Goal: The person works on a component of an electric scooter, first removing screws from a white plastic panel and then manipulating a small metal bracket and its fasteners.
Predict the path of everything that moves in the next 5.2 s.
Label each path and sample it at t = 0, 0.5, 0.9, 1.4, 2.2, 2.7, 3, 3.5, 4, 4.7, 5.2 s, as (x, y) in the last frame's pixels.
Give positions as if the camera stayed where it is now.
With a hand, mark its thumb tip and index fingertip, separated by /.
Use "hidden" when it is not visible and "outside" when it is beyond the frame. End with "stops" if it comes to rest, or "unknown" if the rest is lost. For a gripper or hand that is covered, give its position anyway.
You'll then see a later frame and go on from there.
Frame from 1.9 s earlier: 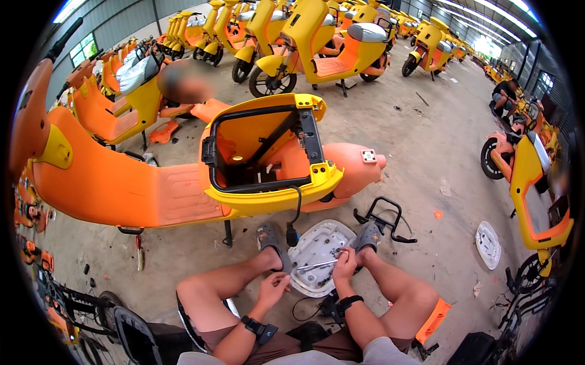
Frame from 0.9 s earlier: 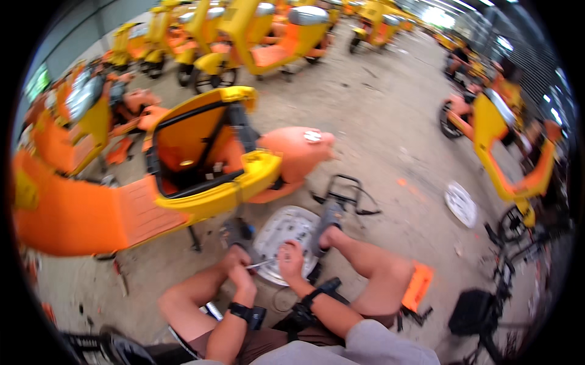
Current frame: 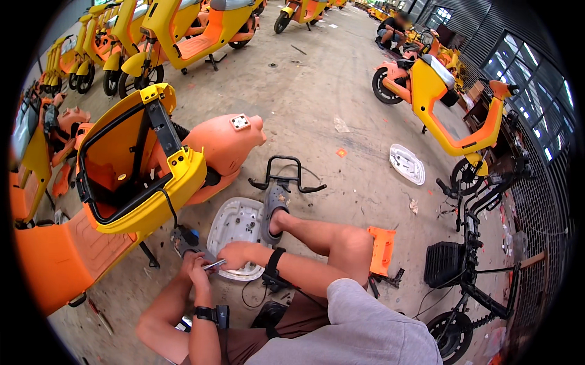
silver T-handle socket wrench: (214, 265) (210, 264) (210, 253) (209, 250) (221, 251) (221, 258) (224, 268) (220, 263) (220, 265) stops
left hand: (199, 259)/(200, 253) (197, 245)/(201, 241) (221, 249)/(208, 243) (218, 253)/(211, 242) (220, 264)/(213, 253) (240, 280)/(225, 257) (236, 270)/(226, 257) (226, 275)/(222, 263) (225, 274)/(224, 262) (220, 274)/(223, 262) (210, 268)/(205, 257)
right hand: (223, 269)/(226, 265) (213, 272)/(215, 274) (224, 264)/(224, 257) (218, 264)/(217, 259) (218, 260)/(221, 256) (219, 254)/(223, 246) (227, 263)/(215, 250) (222, 264)/(225, 263) (223, 263)/(225, 262) (224, 264)/(224, 258) (230, 274)/(233, 271)

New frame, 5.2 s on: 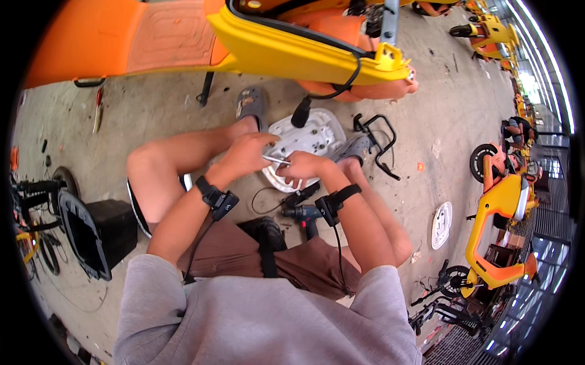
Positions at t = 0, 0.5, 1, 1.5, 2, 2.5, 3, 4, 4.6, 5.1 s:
silver T-handle socket wrench: (277, 161) (281, 158) (308, 134) (304, 132) (315, 134) (312, 140) (283, 156) (270, 147) (268, 146) (254, 148)
left hand: (270, 154)/(275, 140) (261, 141)/(263, 136) (260, 146)/(262, 143) (260, 146)/(263, 143) (263, 150)/(265, 145) (267, 153)/(268, 150) (267, 155)/(275, 169) (258, 153)/(265, 172) (258, 153)/(263, 165) (258, 153)/(258, 147)
right hand: (282, 174)/(282, 172) (282, 171)/(284, 169) (299, 135)/(305, 136) (295, 129)/(301, 133) (312, 121)/(311, 125) (305, 133)/(301, 135) (281, 148)/(276, 154) (269, 153)/(258, 159) (272, 156)/(264, 153) (260, 172)/(268, 160)

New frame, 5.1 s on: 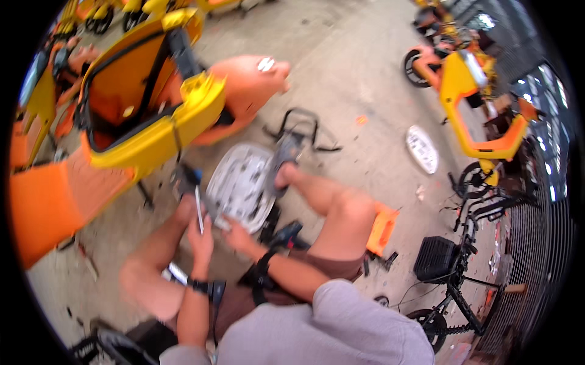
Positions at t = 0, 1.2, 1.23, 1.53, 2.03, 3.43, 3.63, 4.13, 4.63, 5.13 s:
silver T-handle socket wrench: (200, 217) (186, 210) (186, 209) (190, 210) (191, 211) (202, 186) (213, 180) (231, 184) (235, 188) (223, 197)
left hand: (205, 219)/(203, 214) (192, 213)/(194, 207) (193, 213)/(195, 207) (196, 213)/(196, 207) (197, 211)/(198, 206) (209, 196)/(201, 191) (217, 196)/(209, 190) (232, 199)/(226, 193) (233, 200)/(228, 195) (224, 207)/(213, 205)
right hand: (221, 231)/(222, 218) (237, 242)/(237, 240) (237, 242)/(237, 240) (236, 241)/(236, 240) (235, 241)/(234, 240) (233, 242)/(234, 241) (231, 239)/(231, 237) (242, 231)/(241, 228) (255, 215)/(255, 209) (227, 183)/(230, 182)

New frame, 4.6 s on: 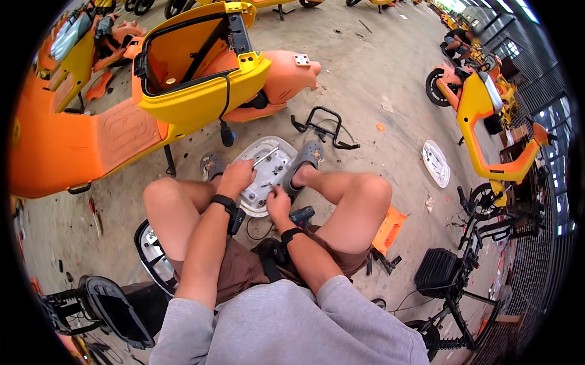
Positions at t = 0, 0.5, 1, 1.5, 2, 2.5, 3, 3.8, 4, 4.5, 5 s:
silver T-handle socket wrench: (261, 161) (247, 166) (249, 168) (250, 174) (238, 175) (235, 179) (231, 177) (233, 184) (232, 186) (243, 172) (239, 170)
left hand: (257, 171)/(252, 166) (247, 177)/(237, 174) (247, 177)/(237, 173) (249, 185)/(239, 178) (237, 170)/(232, 174) (231, 155)/(225, 163) (231, 153)/(224, 157) (234, 160)/(228, 165) (240, 152)/(234, 156) (244, 167)/(232, 158) (245, 171)/(241, 164)
right hand: (273, 191)/(274, 187) (254, 153)/(257, 155) (252, 158)/(258, 159) (255, 167)/(258, 171) (248, 171)/(252, 173) (241, 166)/(250, 176) (237, 168)/(248, 180) (232, 188)/(239, 188) (230, 189)/(234, 195) (245, 180)/(246, 175) (241, 181)/(241, 181)

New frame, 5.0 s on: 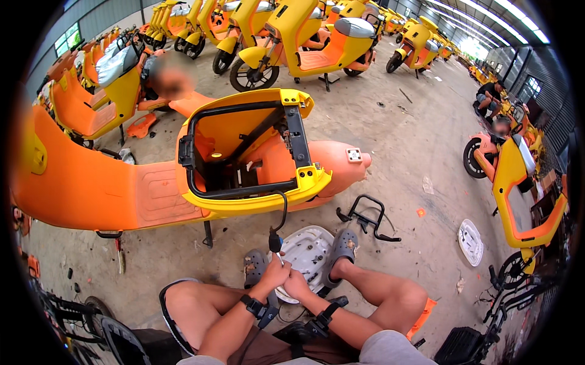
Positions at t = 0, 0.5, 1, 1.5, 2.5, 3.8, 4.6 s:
silver T-handle socket wrench: (281, 261) (288, 257) (292, 261) (291, 268) (286, 271) (283, 275) (282, 267)
left hand: (286, 262)/(283, 254) (293, 264)/(292, 254) (296, 271)/(287, 256) (296, 298)/(293, 271) (279, 283)/(287, 267) (272, 265)/(269, 267) (276, 261)/(274, 260)
right hand: (282, 273)/(282, 272) (283, 274)/(284, 274) (281, 271)/(280, 269) (281, 262)/(275, 264) (302, 244)/(296, 240) (296, 267)/(290, 262) (292, 267)/(288, 260)

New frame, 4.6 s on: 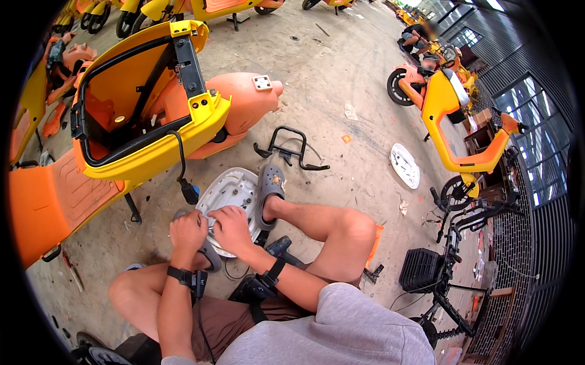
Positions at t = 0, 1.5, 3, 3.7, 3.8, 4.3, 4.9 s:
left hand: (201, 216)/(199, 216) (202, 219)/(200, 228) (219, 213)/(216, 213) (214, 220)/(204, 205) (209, 218)/(189, 204) (222, 222)/(204, 202) (213, 232)/(207, 227)
right hand: (219, 219)/(212, 212) (210, 245)/(214, 243) (204, 244)/(200, 240) (211, 236)/(213, 225) (213, 234)/(217, 222) (212, 234)/(213, 231) (200, 243)/(203, 231)

